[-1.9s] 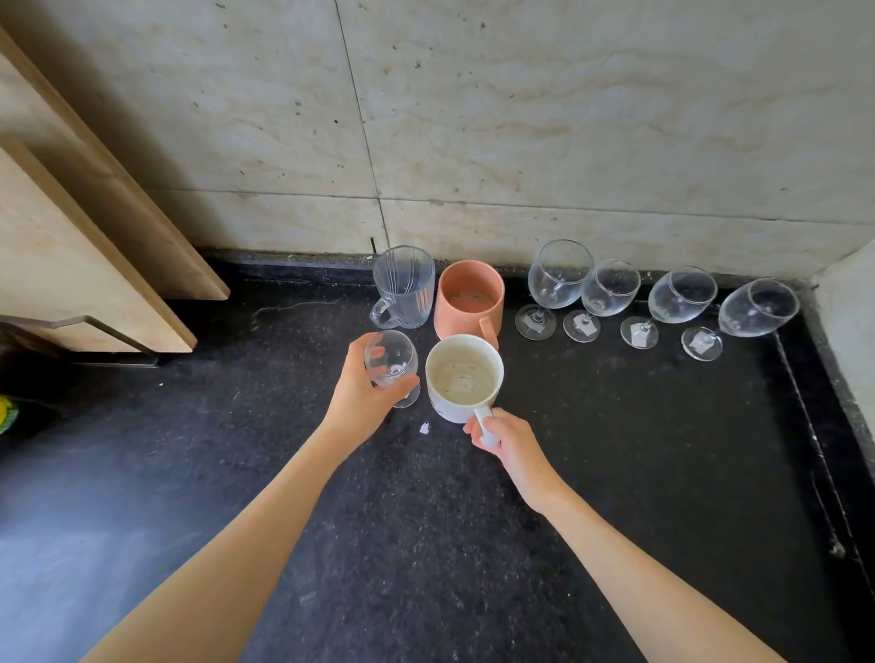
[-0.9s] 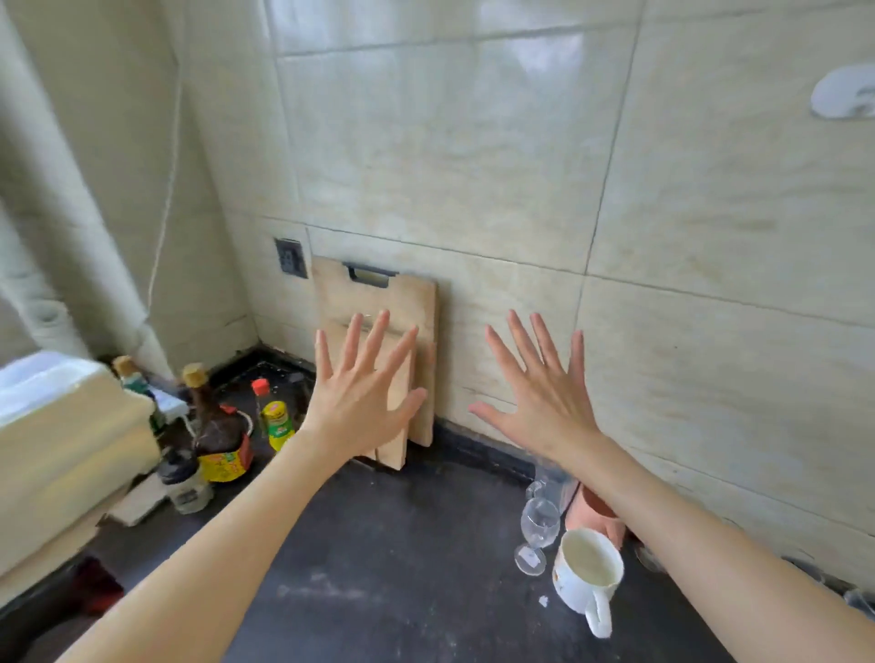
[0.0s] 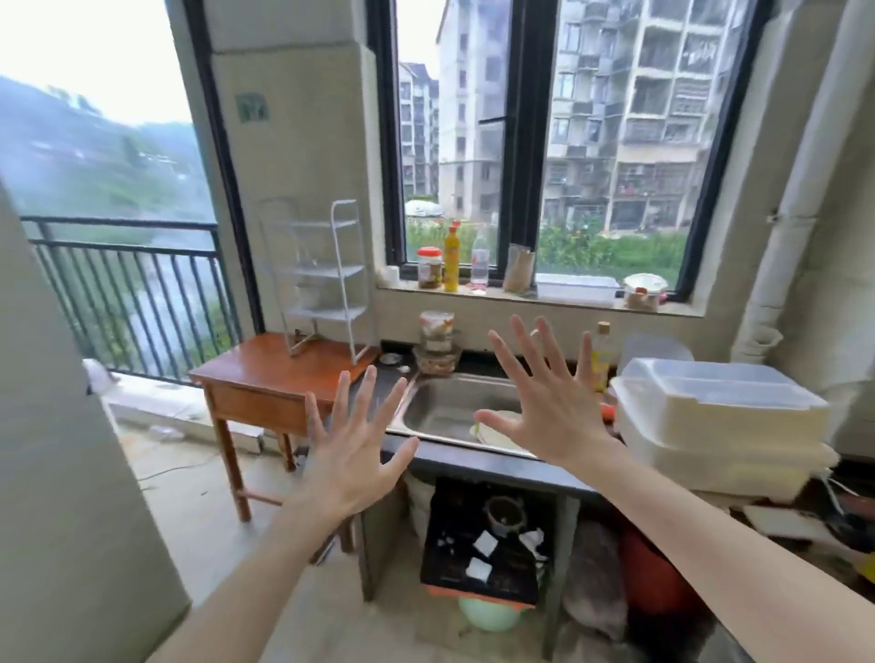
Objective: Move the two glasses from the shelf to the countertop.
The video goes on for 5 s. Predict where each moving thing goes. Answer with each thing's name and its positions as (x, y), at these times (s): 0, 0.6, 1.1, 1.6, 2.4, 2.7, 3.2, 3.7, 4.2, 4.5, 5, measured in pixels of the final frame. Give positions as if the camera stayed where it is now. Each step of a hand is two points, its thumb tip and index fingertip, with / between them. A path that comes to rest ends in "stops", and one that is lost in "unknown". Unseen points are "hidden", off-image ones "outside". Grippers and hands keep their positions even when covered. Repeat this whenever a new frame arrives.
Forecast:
tall smooth glass mug: hidden (304, 250) (304, 250) (304, 250) (300, 252) (298, 249) (292, 250) (282, 280) (356, 326) (429, 399) (694, 627)
patterned glass mug: hidden hidden (325, 295) (325, 295) (319, 298) (318, 294) (313, 295) (310, 317) (403, 370) (491, 470) outside
left hand: (415, 435)/(398, 373) (261, 363)/(245, 325) (259, 304)/(248, 278) (253, 293)/(249, 274) (304, 257)/(305, 251) (305, 253)/(306, 247) (283, 242)/(286, 251) (275, 267)/(271, 280) (352, 313)/(343, 324) (433, 380)/(417, 394) (704, 596)/(670, 599)
right hand: (475, 412)/(497, 327) (301, 341)/(313, 289) (289, 293)/(300, 260) (277, 300)/(290, 281) (315, 294)/(318, 296) (314, 291)/(310, 292) (315, 294)/(308, 302) (312, 317)/(303, 324) (396, 370)/(378, 376) (476, 472)/(450, 476) outside

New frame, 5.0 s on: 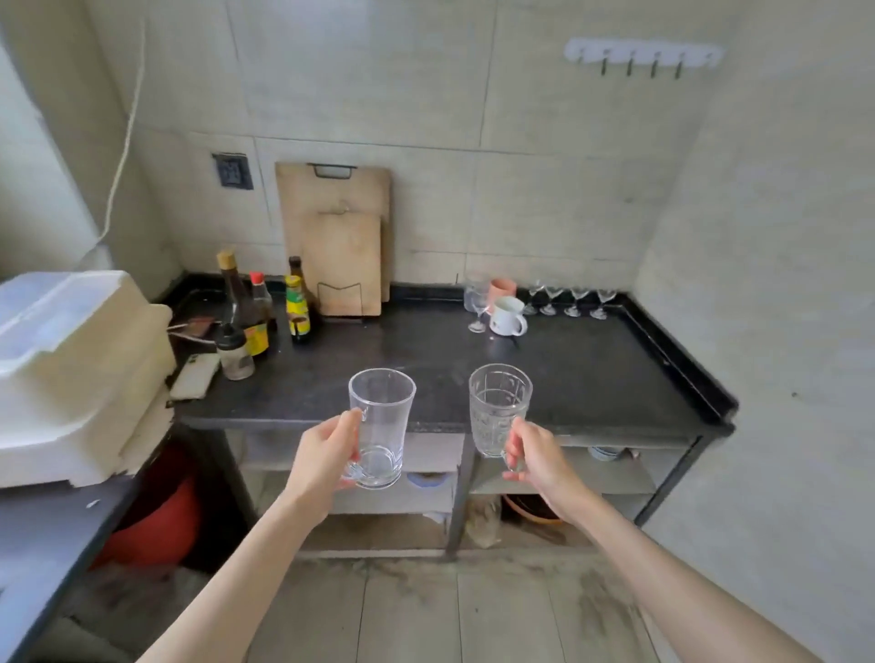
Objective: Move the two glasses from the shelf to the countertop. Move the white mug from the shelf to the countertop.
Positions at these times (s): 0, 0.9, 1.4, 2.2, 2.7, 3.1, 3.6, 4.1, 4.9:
tall smooth glass mug: (379, 427) (552, 323) (550, 316) (540, 310) stops
patterned glass mug: (499, 409) (603, 316) (588, 312) (569, 308) stops
left hand: (357, 410)/(355, 438) (552, 317)/(558, 324) (552, 310)/(560, 317) (545, 311)/(554, 310) (552, 294)/(539, 294) (516, 215)/(504, 186) (446, 272)/(419, 227) unknown
right hand: (513, 422)/(513, 445) (609, 329)/(610, 330) (594, 320)/(590, 324) (578, 313)/(570, 319) (586, 288)/(586, 291) (542, 214)/(546, 180) (475, 251)/(445, 201) outside unknown

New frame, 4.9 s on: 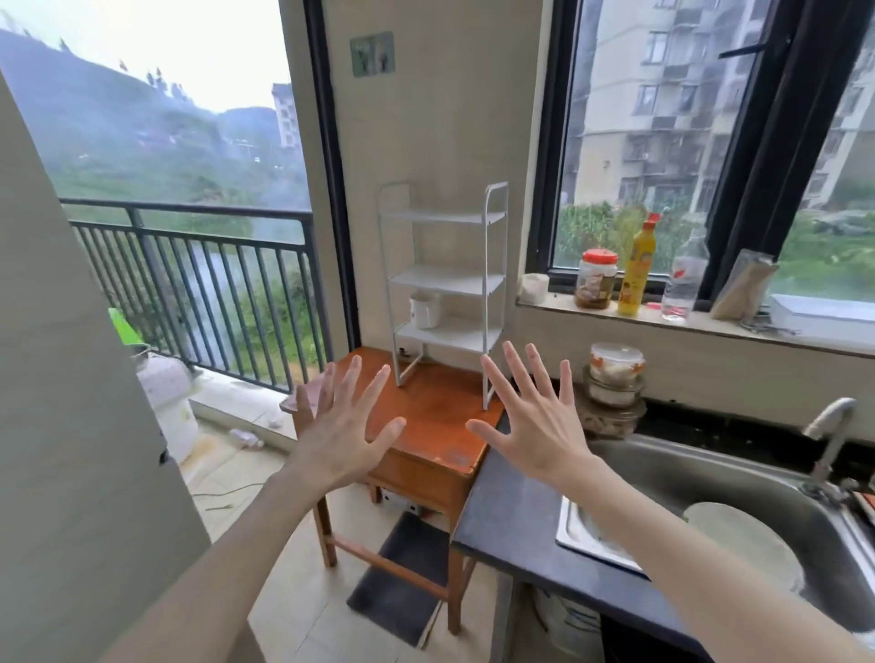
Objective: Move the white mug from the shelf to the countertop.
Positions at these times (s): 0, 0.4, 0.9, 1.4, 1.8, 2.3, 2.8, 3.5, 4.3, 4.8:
white mug with dark print: (425, 310) (425, 310) (425, 310) (421, 315) (422, 318) (415, 318) (473, 344) outside hidden hidden
left hand: (401, 416)/(384, 362) (388, 364)/(379, 334) (402, 331)/(401, 319) (430, 317)/(433, 313) (419, 312)/(425, 321) (399, 315)/(402, 319) (448, 339)/(445, 349) outside unknown
right hand: (467, 417)/(485, 349) (429, 362)/(442, 321) (430, 348)/(443, 328) (446, 354)/(455, 337) (449, 359)/(455, 339) (447, 354)/(461, 332) (514, 399)/(551, 367) unknown

